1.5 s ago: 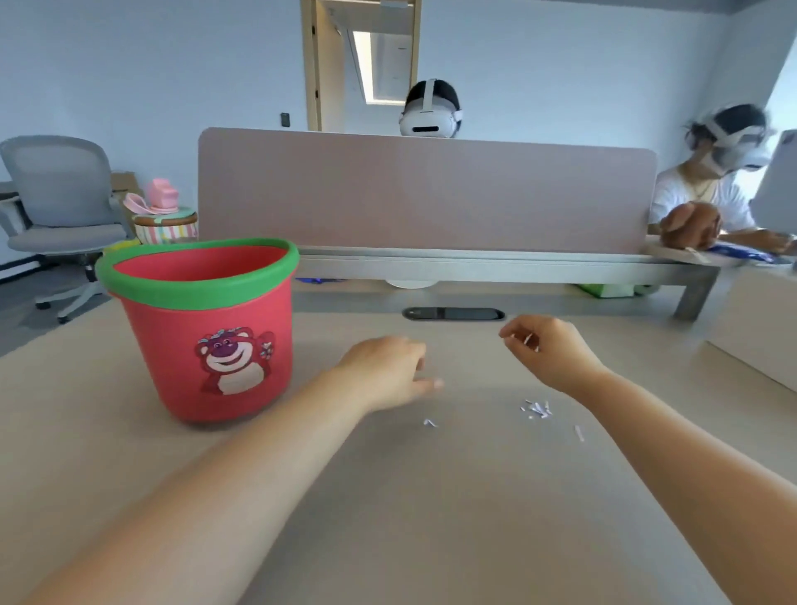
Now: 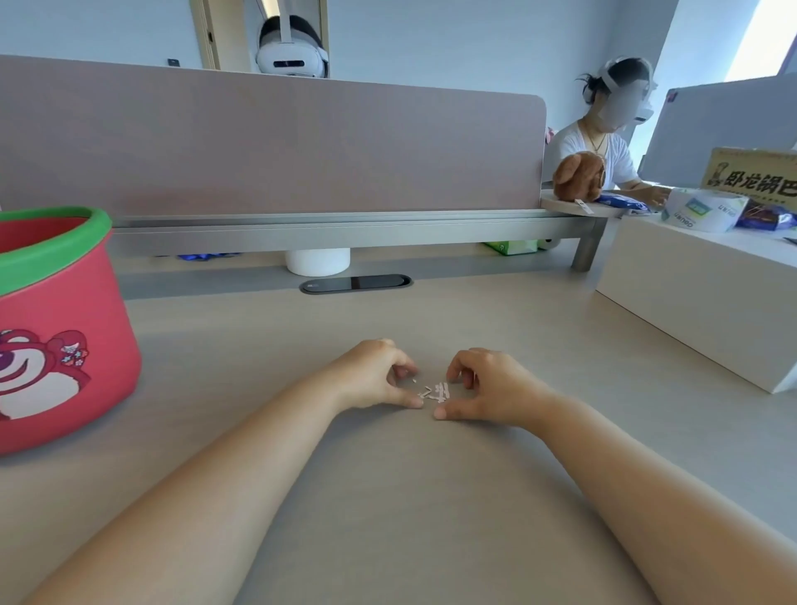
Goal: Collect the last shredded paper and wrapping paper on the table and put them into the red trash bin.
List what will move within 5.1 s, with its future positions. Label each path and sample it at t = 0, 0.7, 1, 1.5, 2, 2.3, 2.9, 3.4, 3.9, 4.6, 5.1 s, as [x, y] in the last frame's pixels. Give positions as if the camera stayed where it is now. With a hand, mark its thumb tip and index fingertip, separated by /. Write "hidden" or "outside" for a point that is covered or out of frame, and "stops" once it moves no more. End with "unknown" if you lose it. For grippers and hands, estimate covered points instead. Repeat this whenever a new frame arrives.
white shredded paper clump: [438, 392] [436, 386] [348, 337] [76, 184] outside hidden hidden hidden hidden hidden hidden
small white paper shreds: [415, 382] [424, 386] [405, 364] outside hidden hidden hidden hidden hidden hidden hidden
tiny white paper scrap: hidden hidden [434, 382] [434, 382] [434, 382] [434, 382] [434, 382] [434, 382] [434, 382] [413, 379] hidden
left hand: [423, 400]/[418, 366] [427, 379]/[418, 377] [401, 357]/[397, 361] outside outside outside [265, 263]/[272, 249] [385, 397]/[387, 382] [389, 395]/[383, 395] [405, 376]/[412, 363] [413, 370]/[416, 370]
right hand: [432, 412]/[446, 379] [442, 380]/[441, 384] [452, 353]/[450, 361] [97, 178]/[108, 197] [9, 219]/[12, 213] [17, 205]/outside [380, 273]/[370, 268] [436, 378]/[436, 369] [435, 375]/[438, 379] [429, 387]/[424, 381] [455, 382]/[445, 387]

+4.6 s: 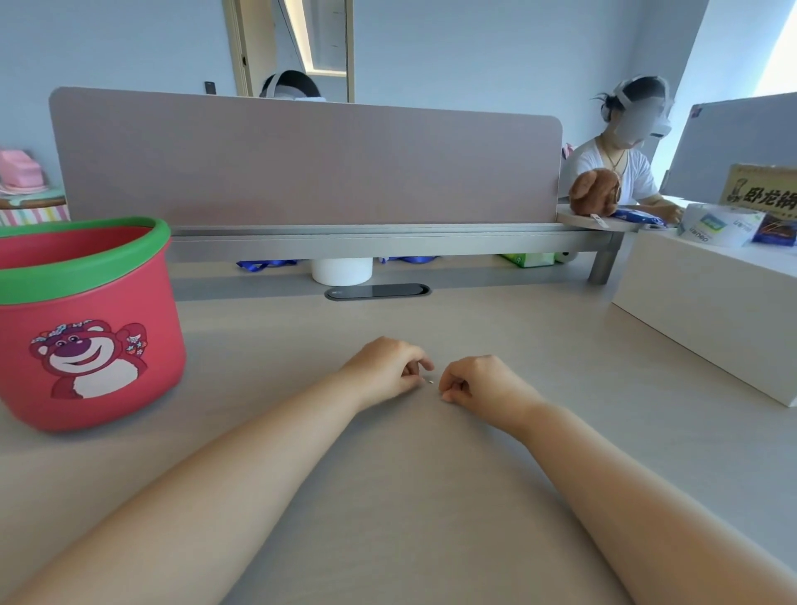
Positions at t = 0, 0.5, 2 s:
left hand: [423, 377]/[430, 366] [430, 373]/[433, 373] outside
right hand: [446, 387]/[441, 382] [471, 384]/[461, 390] [85, 230]/[82, 212]

